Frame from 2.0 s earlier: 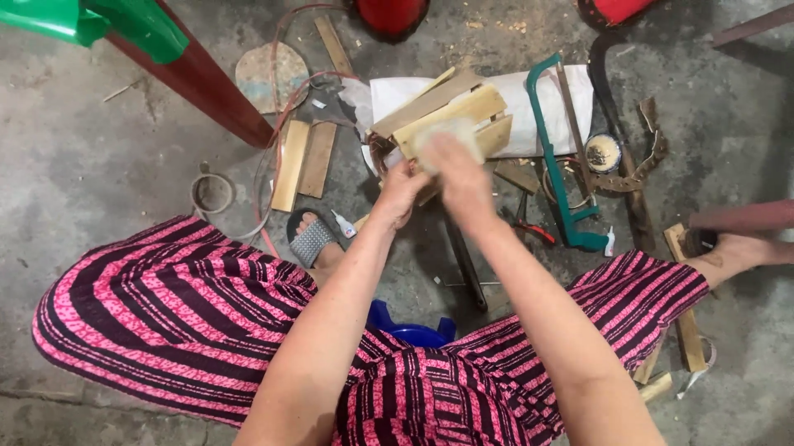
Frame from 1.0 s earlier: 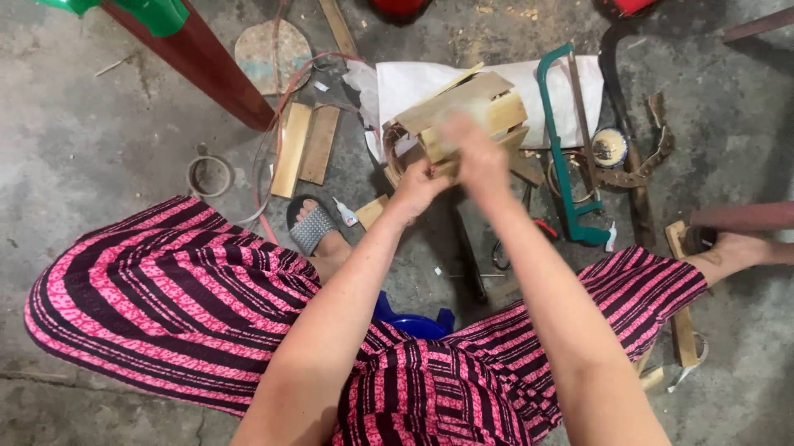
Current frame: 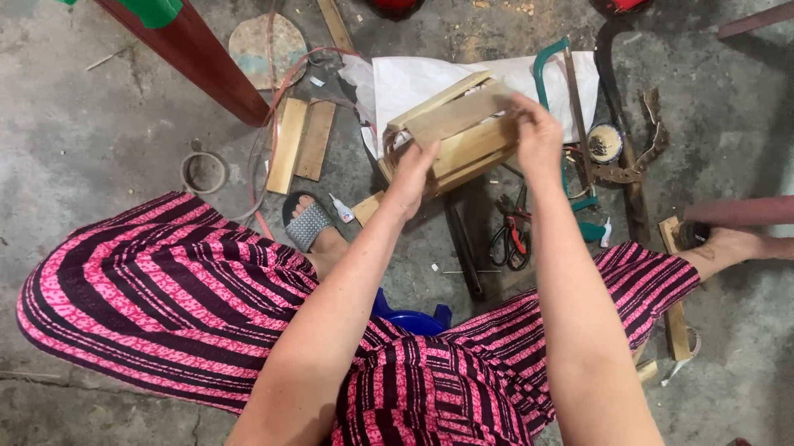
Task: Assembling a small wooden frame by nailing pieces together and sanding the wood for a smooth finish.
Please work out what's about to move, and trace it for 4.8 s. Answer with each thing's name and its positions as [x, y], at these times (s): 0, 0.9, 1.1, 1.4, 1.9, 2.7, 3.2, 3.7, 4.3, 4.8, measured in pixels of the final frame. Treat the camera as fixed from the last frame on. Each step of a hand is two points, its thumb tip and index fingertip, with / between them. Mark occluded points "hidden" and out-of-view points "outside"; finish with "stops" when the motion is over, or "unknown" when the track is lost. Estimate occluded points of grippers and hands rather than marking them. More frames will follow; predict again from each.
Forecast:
slatted wooden frame: [452, 134] [459, 141] [463, 146] [470, 141] [462, 139] [433, 150] [425, 159] [438, 154] [465, 122] [454, 120]
piece of sandpaper: [511, 102] [491, 129] [540, 117] [475, 125] [516, 111] [486, 127] [494, 154] [491, 144] [500, 122] [462, 139]
left hand: [439, 141]/[430, 133] [455, 159]/[456, 149] [464, 170]/[464, 165] [462, 169]/[463, 168] [468, 163]/[438, 161] [418, 135]/[411, 140] [398, 138]/[397, 143] [415, 143]/[419, 139] [430, 143]/[432, 130] [417, 136]/[412, 127]
right hand: [525, 122]/[509, 100] [487, 149]/[473, 134] [548, 130]/[537, 110] [483, 138]/[465, 126] [511, 135]/[501, 108] [480, 156]/[476, 130] [474, 157]/[466, 144] [474, 156]/[466, 137] [477, 131]/[476, 111] [456, 137]/[445, 119]

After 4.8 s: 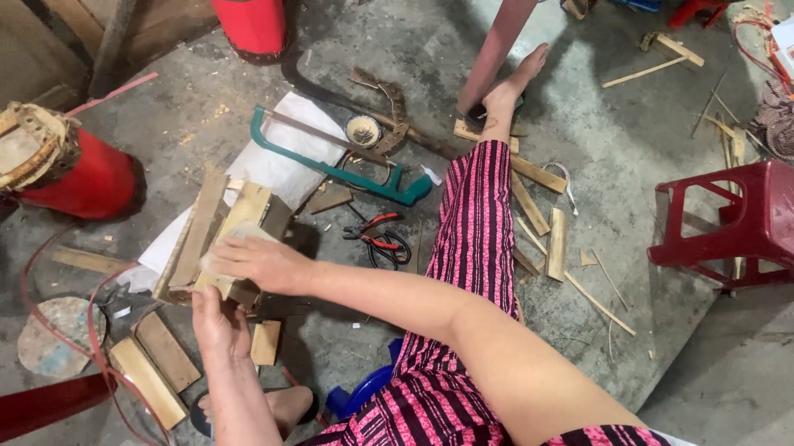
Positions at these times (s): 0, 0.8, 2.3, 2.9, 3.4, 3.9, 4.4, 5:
slatted wooden frame: [223, 243] [221, 247] [226, 240] [232, 242] [237, 242] [233, 251] [257, 245] [255, 246]
piece of sandpaper: [238, 250] [240, 203] [218, 219] [238, 205] [241, 209] [247, 212] [271, 212] [264, 207]
left hand: [206, 284]/[202, 278] [220, 266]/[212, 268] [237, 268]/[232, 258] [250, 262]/[242, 257] [239, 273]/[241, 280] [208, 271]/[225, 270] [194, 268]/[245, 242] [198, 262]/[237, 264]
right hand: [231, 255]/[210, 254] [241, 222]/[223, 217] [226, 225]/[211, 236] [241, 215]/[218, 213] [249, 222]/[220, 217] [258, 226]/[227, 221] [283, 218]/[257, 213] [273, 219]/[247, 218]

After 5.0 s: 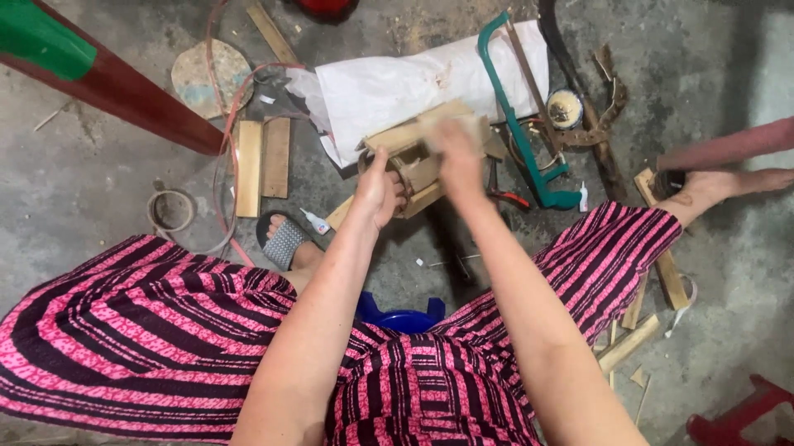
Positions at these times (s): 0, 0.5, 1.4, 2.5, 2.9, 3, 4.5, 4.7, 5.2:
slatted wooden frame: [422, 157] [420, 160] [431, 158] [406, 124] [407, 122] [414, 118] [418, 125] stops
piece of sandpaper: [449, 130] [447, 132] [508, 133] [457, 97] [462, 97] [412, 124] [455, 109] stops
left hand: [380, 133]/[387, 156] [380, 143]/[385, 160] [409, 146]/[402, 146] [386, 151]/[391, 143] [393, 154]/[394, 145] [392, 151]/[388, 140] [395, 148]/[398, 155] [391, 143]/[399, 152] [389, 147]/[372, 131]
right hand: [445, 145]/[429, 127] [450, 153]/[433, 132] [515, 140]/[515, 113] [435, 115]/[425, 94] [443, 116]/[430, 93] [422, 131]/[401, 113] [448, 125]/[435, 100] [443, 128]/[429, 101] [443, 131]/[430, 107]

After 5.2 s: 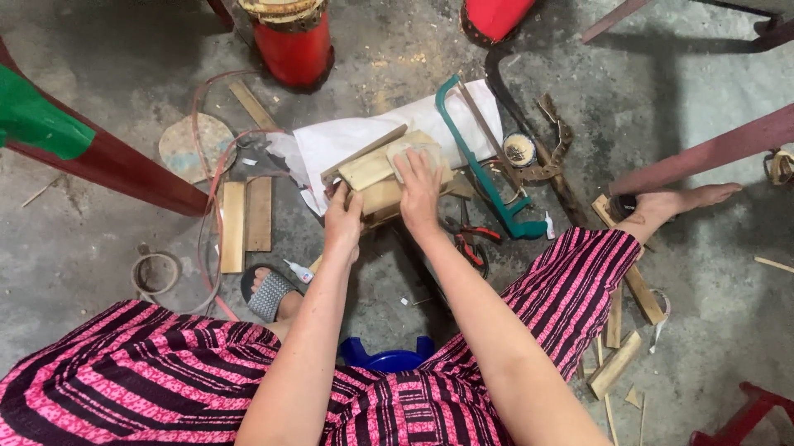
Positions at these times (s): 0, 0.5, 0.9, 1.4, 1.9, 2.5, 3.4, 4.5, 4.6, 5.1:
slatted wooden frame: [386, 176] [387, 173] [386, 175] [380, 182] [384, 189] [386, 191] [391, 193] [423, 207] [420, 190] [363, 159]
piece of sandpaper: [416, 160] [393, 178] [383, 186] [425, 161] [438, 155] [429, 175] [395, 182] [493, 190] [512, 166] [367, 163]
left hand: [358, 194]/[343, 182] [352, 190]/[340, 183] [349, 192]/[339, 186] [354, 196]/[343, 191] [373, 204]/[354, 193] [378, 213]/[365, 196] [385, 221]/[375, 208] [395, 193]/[390, 187] [390, 186]/[386, 175] [334, 180]/[327, 171]
right hand: [406, 176]/[392, 156] [397, 195]/[376, 179] [392, 195]/[371, 180] [405, 181]/[400, 163] [439, 168]/[425, 146] [425, 188]/[411, 170] [410, 197]/[386, 184] [497, 200]/[499, 175] [511, 177]/[514, 152] [381, 175]/[355, 159]

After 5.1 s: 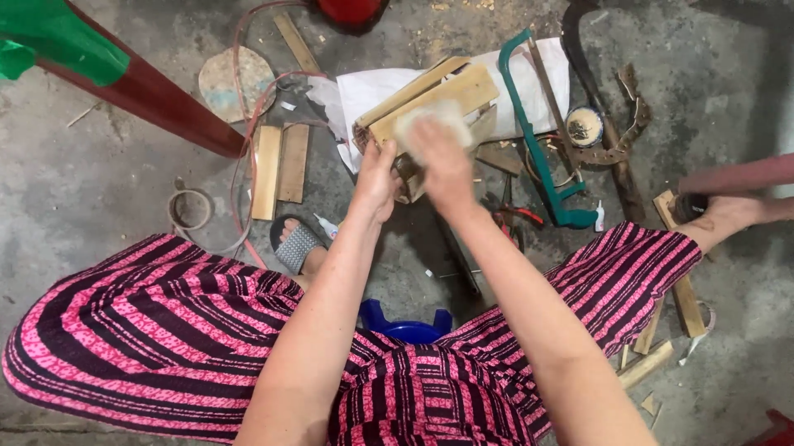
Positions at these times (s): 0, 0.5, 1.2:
slatted wooden frame: [426, 121] [429, 129] [448, 129]
piece of sandpaper: [432, 128] [477, 101] [521, 106]
left hand: [390, 141]/[382, 129] [406, 148]/[404, 131] [441, 175]/[429, 154]
right hand: [444, 144]/[419, 121] [472, 128]/[458, 102] [502, 122]/[484, 101]

